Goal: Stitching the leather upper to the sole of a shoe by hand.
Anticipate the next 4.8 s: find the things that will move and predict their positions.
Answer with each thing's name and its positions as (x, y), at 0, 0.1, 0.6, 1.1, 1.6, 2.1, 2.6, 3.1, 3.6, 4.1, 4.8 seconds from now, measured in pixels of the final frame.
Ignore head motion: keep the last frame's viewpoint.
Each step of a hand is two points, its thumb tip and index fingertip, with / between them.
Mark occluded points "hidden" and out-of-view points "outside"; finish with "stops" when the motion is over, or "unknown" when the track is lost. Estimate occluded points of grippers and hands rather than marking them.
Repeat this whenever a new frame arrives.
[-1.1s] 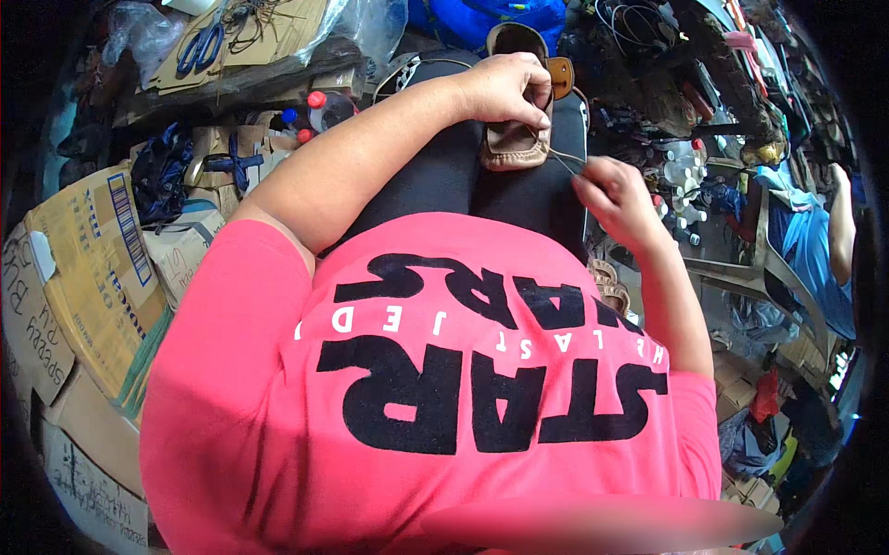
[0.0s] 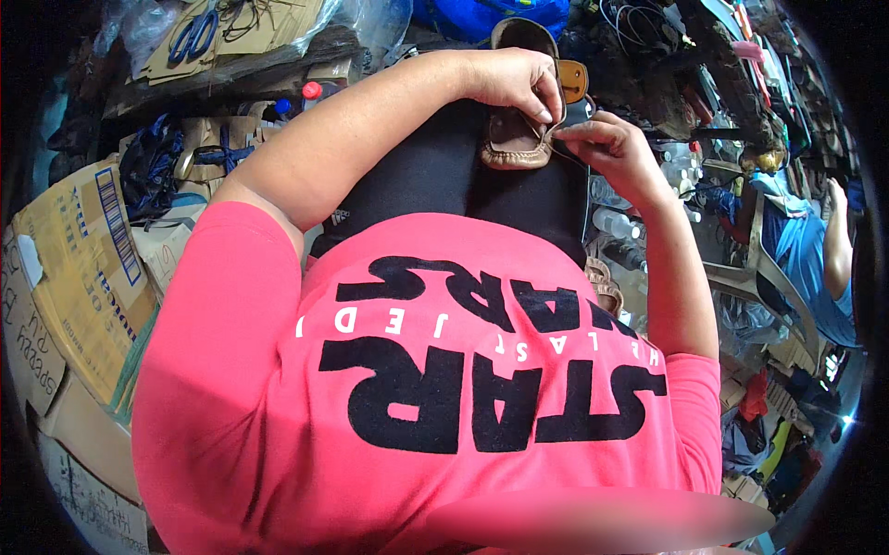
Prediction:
tan stitching thread: (550, 137) (548, 138) (528, 125) (528, 125) (530, 129) (529, 130) (538, 135) (544, 133) (556, 132) (562, 142) (550, 140)
left hand: (539, 128)/(553, 124) (536, 130)/(550, 124) (494, 87)/(520, 83) (497, 131)/(507, 125) (497, 120)/(513, 119) (495, 122)/(511, 121) (511, 129)/(525, 128) (523, 136)/(521, 123) (511, 124)/(511, 118) (527, 127)/(524, 121) (504, 130)/(506, 130)
right hand: (573, 147)/(560, 134) (572, 149)/(560, 136) (566, 157)/(556, 141) (566, 162)/(553, 139) (574, 150)/(554, 132) (574, 150)/(552, 135) (568, 153)/(549, 134) (552, 140)/(548, 126) (573, 149)/(576, 146) (596, 167)/(603, 162) (576, 145)/(568, 138)

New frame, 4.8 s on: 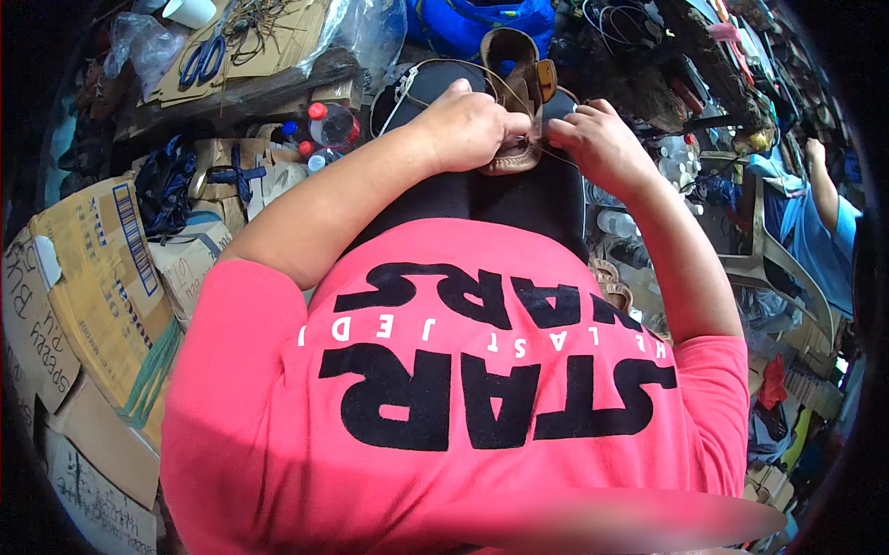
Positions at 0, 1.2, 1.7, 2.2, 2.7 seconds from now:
tan stitching thread: (543, 142) (552, 137) (540, 142) (539, 140) (519, 137)
left hand: (499, 136)/(501, 137) (501, 120)/(511, 93) (528, 138)/(530, 128) (524, 141)/(534, 137) (516, 135)/(532, 126)
right hand: (568, 145)/(561, 139) (587, 143)/(581, 133) (558, 144)/(552, 137) (557, 152)/(551, 143) (556, 145)/(543, 136)

